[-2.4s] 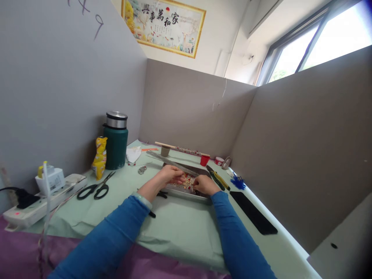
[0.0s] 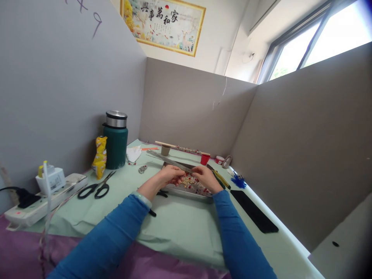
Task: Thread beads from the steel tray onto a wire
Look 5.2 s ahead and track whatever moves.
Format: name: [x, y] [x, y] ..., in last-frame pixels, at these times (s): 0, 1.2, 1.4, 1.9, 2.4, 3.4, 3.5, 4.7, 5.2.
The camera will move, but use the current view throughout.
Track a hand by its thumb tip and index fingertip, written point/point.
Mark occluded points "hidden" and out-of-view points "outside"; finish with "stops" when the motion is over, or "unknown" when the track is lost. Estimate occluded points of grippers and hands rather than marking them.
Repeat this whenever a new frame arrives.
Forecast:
thin beading wire: [187, 171] [187, 173] [186, 172] [185, 171] [185, 171] [180, 168] stops
left hand: [187, 174]/[184, 177] [187, 172]/[184, 175] [186, 170]/[183, 175] [187, 169]/[183, 174] [186, 170]/[183, 174] [178, 164]/[178, 166] [178, 164]/[178, 166] [181, 166]/[181, 168] [180, 166]/[181, 169]
right hand: [194, 174]/[192, 173] [196, 182]/[197, 185] [198, 182]/[198, 186] [203, 182]/[198, 182] [199, 184]/[192, 183] [194, 178]/[187, 176] [199, 180]/[194, 180] [207, 181]/[201, 180] [206, 181]/[200, 182]

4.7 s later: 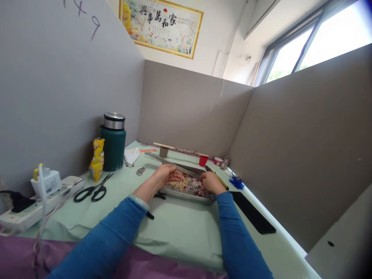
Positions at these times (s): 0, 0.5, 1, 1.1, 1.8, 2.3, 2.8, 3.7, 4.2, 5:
right hand: [205, 183]/[199, 182] [204, 183]/[198, 183] [201, 184]/[197, 184] [199, 188]/[196, 187] [198, 188]/[196, 188] [197, 185]/[197, 186] [194, 189]/[196, 189] [196, 189]/[195, 189] [192, 175]/[190, 178] [196, 181]/[196, 184]

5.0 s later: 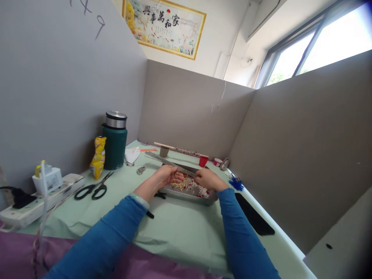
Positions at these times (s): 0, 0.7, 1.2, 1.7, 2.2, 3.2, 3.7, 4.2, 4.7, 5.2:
thin beading wire: [181, 170] [181, 171] [181, 171] [181, 171] [181, 171] [181, 172] [180, 171] [177, 168] [172, 165] [172, 165]
left hand: [179, 169]/[182, 172] [180, 170]/[183, 173] [180, 170]/[182, 173] [181, 170]/[182, 173] [180, 169]/[182, 173] [180, 170]/[183, 173] [179, 170]/[182, 172] [174, 167]/[177, 167] [170, 162]/[171, 163] [171, 163]/[172, 164]
right hand: [196, 181]/[196, 185] [200, 187]/[197, 187] [200, 188]/[197, 188] [197, 188]/[198, 189] [202, 184]/[198, 185] [199, 185]/[193, 185] [199, 184]/[192, 185] [195, 184]/[187, 184] [189, 180]/[181, 180] [190, 184]/[184, 182]

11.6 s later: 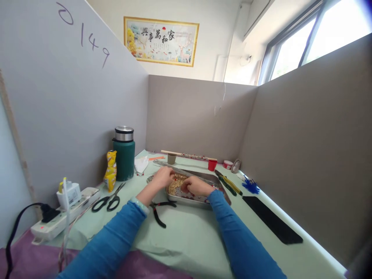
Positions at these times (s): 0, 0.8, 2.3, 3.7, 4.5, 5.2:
thin beading wire: [174, 172] hidden [175, 175] [175, 176] [182, 179] [190, 178]
right hand: [189, 189]/[180, 192] [184, 188]/[180, 188] [188, 186]/[187, 186] [184, 187]/[184, 187] [187, 184]/[189, 187] [198, 180]/[198, 184]

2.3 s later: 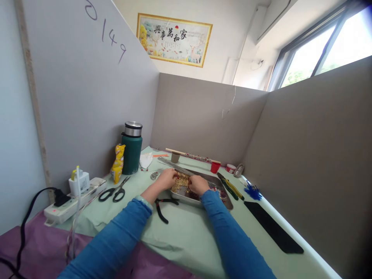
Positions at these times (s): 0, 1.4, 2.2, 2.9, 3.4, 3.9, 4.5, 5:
thin beading wire: [178, 174] [179, 175] [186, 178] [193, 178] [195, 181] [193, 179] [194, 180] [191, 178]
left hand: [176, 177]/[179, 178] [176, 177]/[179, 179] [181, 183]/[182, 185] [188, 185]/[187, 185] [189, 189]/[189, 188] [185, 188]/[185, 188] [186, 194]/[185, 189] [185, 187]/[185, 187]
right hand: [191, 185]/[189, 185] [186, 186]/[186, 186] [190, 183]/[191, 186] [201, 181]/[201, 184] stops

